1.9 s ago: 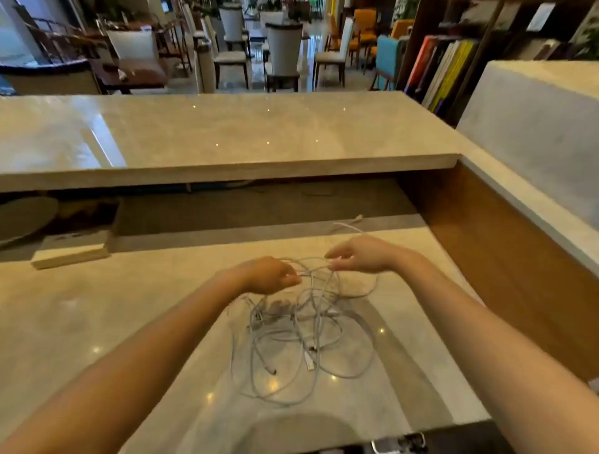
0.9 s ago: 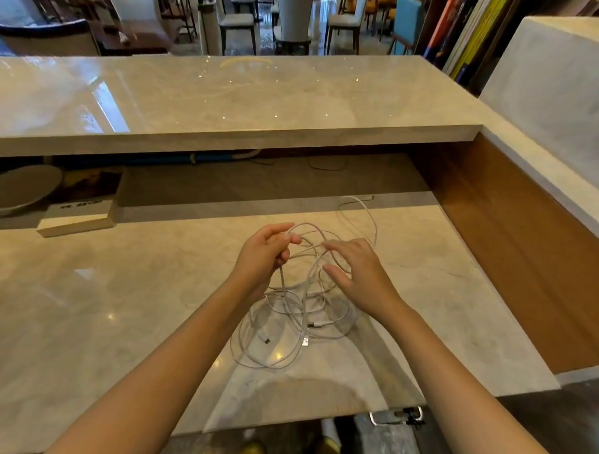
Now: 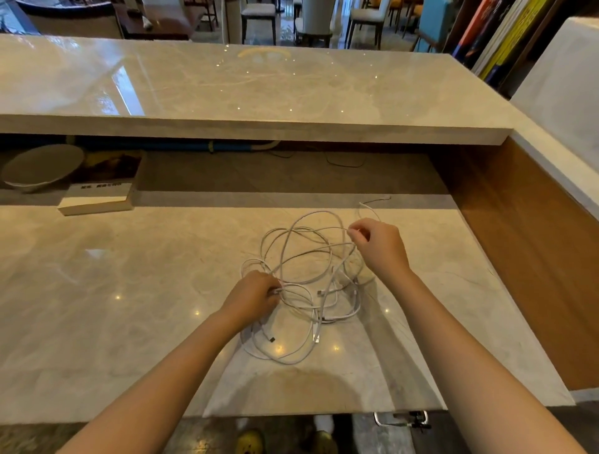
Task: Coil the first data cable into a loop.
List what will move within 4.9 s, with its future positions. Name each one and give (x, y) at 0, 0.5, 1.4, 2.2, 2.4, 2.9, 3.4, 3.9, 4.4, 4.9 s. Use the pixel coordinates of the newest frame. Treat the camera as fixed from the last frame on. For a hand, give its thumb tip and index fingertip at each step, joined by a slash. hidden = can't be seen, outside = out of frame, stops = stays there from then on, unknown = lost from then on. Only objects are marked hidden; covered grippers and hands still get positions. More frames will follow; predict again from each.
white data cable: (318, 262) (310, 254) (322, 216) (376, 203) (381, 190) (361, 182) (374, 209) (351, 198) (347, 184) (376, 211)
left hand: (280, 293)/(280, 290) (295, 235)/(299, 236) (296, 155)/(322, 131) (365, 128)/(367, 141) (365, 123)/(386, 129) (392, 42)/(440, 25) (352, 54)/(368, 61) (358, 101)/(389, 105) (377, 89)/(392, 90) (365, 136)/(357, 162)
right hand: (350, 227)/(349, 229) (311, 244)/(306, 234) (348, 141)/(335, 156) (424, 144)/(401, 158) (460, 110)/(439, 118) (383, 174)/(367, 181) (377, 141)/(359, 153) (367, 138)/(370, 148) (349, 174)/(335, 183) (374, 140)/(383, 135)

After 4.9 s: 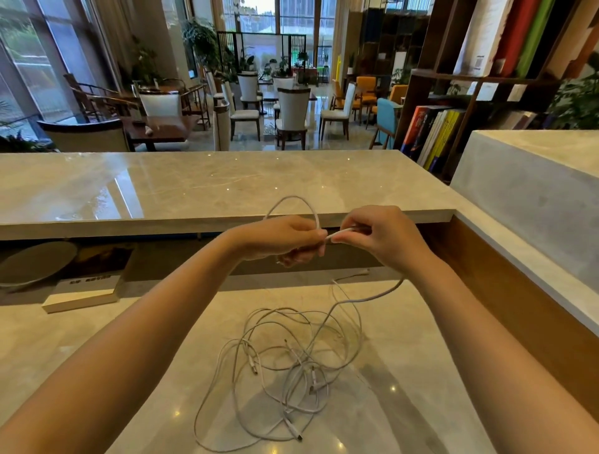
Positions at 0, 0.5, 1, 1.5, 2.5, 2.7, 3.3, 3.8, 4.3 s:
white data cable: (342, 295) (342, 287) (336, 273) (345, 262) (322, 248) (328, 225) (342, 272) (346, 276) (342, 244)
left hand: (325, 233)/(320, 254) (313, 218)/(318, 238) (284, 203)/(291, 216) (274, 180)/(282, 192) (325, 202)/(328, 211) (343, 225)/(338, 231) (326, 230)/(313, 242) (321, 231)/(327, 246) (300, 199)/(305, 212)
right hand: (332, 236)/(341, 230) (335, 219)/(329, 242) (358, 246)/(346, 253) (349, 267)/(337, 277) (333, 254)/(329, 254) (333, 252)/(343, 242) (346, 233)/(327, 248) (342, 228)/(340, 251) (357, 238)/(345, 248)

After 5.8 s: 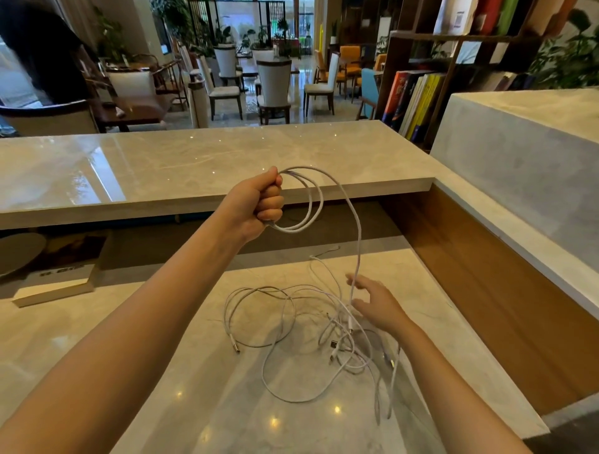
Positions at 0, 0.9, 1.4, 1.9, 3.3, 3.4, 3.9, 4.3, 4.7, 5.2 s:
white data cable: (314, 206) (314, 212) (315, 223) (314, 225) (307, 221) (301, 220) (267, 211) (285, 230) (304, 214) (330, 210)
left hand: (274, 171)/(278, 182) (279, 187)/(287, 202) (281, 195)/(288, 210) (285, 206)/(293, 221) (284, 200)/(292, 216) (280, 200)/(289, 215) (225, 176)/(242, 193) (256, 195)/(264, 204) (268, 185)/(281, 196) (300, 192)/(313, 199)
right hand: (355, 301)/(346, 276) (339, 180)/(330, 185) (337, 192)/(337, 195) (359, 197)/(358, 195) (314, 245)/(315, 257) (315, 242)/(313, 258) (367, 276)/(364, 301) (329, 298)/(321, 293) (314, 245)/(309, 248) (336, 224)/(329, 216)

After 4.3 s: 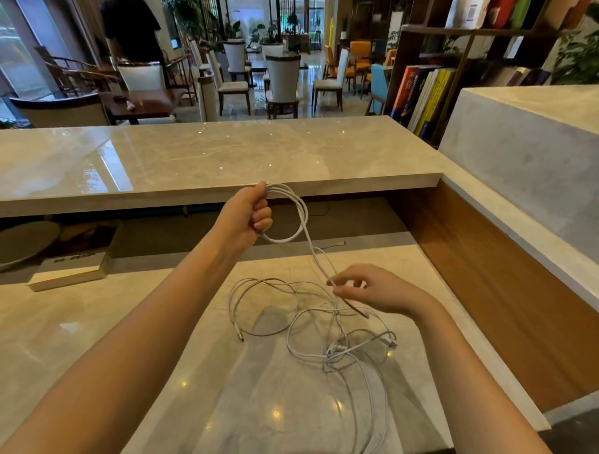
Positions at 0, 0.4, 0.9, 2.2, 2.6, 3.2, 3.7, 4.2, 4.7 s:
white data cable: (290, 220) (309, 204) (335, 201) (322, 227) (315, 230) (302, 238) (304, 242) (304, 247) (301, 252)
left hand: (263, 185)/(270, 194) (274, 175)/(287, 185) (305, 182)/(318, 190) (304, 216)/(313, 217) (307, 220)/(311, 208) (280, 222)/(290, 223) (296, 221)/(309, 223) (292, 222)/(304, 215) (292, 229)/(305, 229)
right hand: (332, 287)/(325, 283) (318, 235)/(313, 238) (341, 215)/(334, 206) (330, 232)/(319, 231) (337, 207)/(333, 218) (321, 215)/(310, 215) (322, 221)/(312, 234) (317, 227)/(309, 241) (314, 225)/(305, 225)

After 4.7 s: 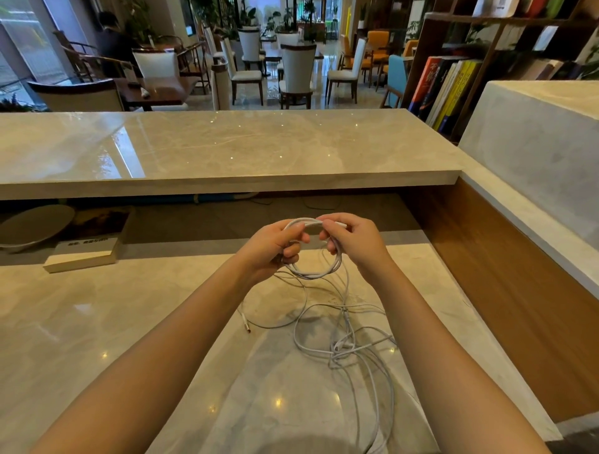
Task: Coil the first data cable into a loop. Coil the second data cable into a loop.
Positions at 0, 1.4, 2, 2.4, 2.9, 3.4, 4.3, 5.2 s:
white data cable: (312, 248) (182, 335) (182, 341) (192, 340) (184, 337) (179, 329) (176, 316) (166, 329)
left hand: (303, 224)/(317, 225) (176, 322)/(185, 311) (171, 317)/(183, 307) (186, 315)/(188, 305) (185, 322)/(184, 315) (184, 317)/(187, 308) (176, 308)/(183, 303) (162, 315)/(173, 319)
right hand: (326, 221)/(318, 220) (208, 313)/(207, 318) (249, 305)/(248, 303) (241, 315)/(248, 312) (214, 323)/(217, 314) (207, 319)/(209, 314) (200, 296)/(191, 304) (196, 298)/(182, 315)

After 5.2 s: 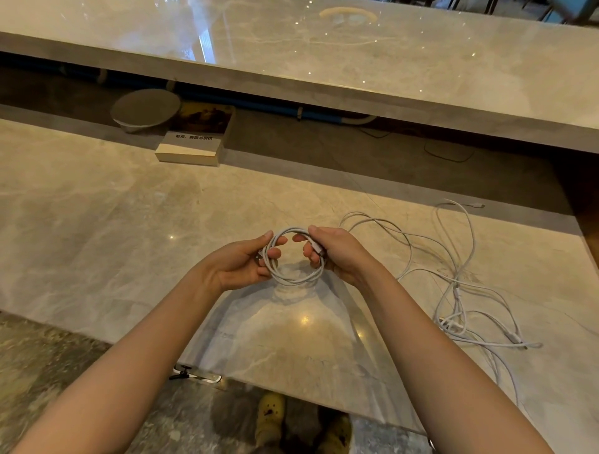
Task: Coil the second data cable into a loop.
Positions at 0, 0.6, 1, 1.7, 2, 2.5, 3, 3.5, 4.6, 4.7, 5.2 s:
white data cable: (294, 256) (293, 256) (286, 263) (293, 269) stops
white data cable: (388, 238) (388, 238) (388, 238) (376, 234) (383, 226) (400, 213) (404, 173) (444, 197) (515, 206) (529, 210) (522, 218)
left hand: (275, 234)/(286, 242) (275, 242)/(285, 250) (270, 250)/(269, 258) (294, 226)/(303, 224) (339, 226)/(343, 237) (363, 134)/(377, 156) (312, 11)/outside (411, 133)/(404, 154) (459, 86)/(464, 113) (482, 107)/(484, 135) (499, 109)/(508, 142)
right hand: (308, 227)/(293, 240) (307, 234)/(300, 240) (298, 243)/(298, 253) (339, 257)/(348, 259) (349, 247)/(348, 246) (387, 170)/(375, 173) (390, 173)/(377, 189) (411, 135)/(410, 141) (528, 168)/(530, 138) (507, 149)/(532, 94) (492, 118)/(464, 122)

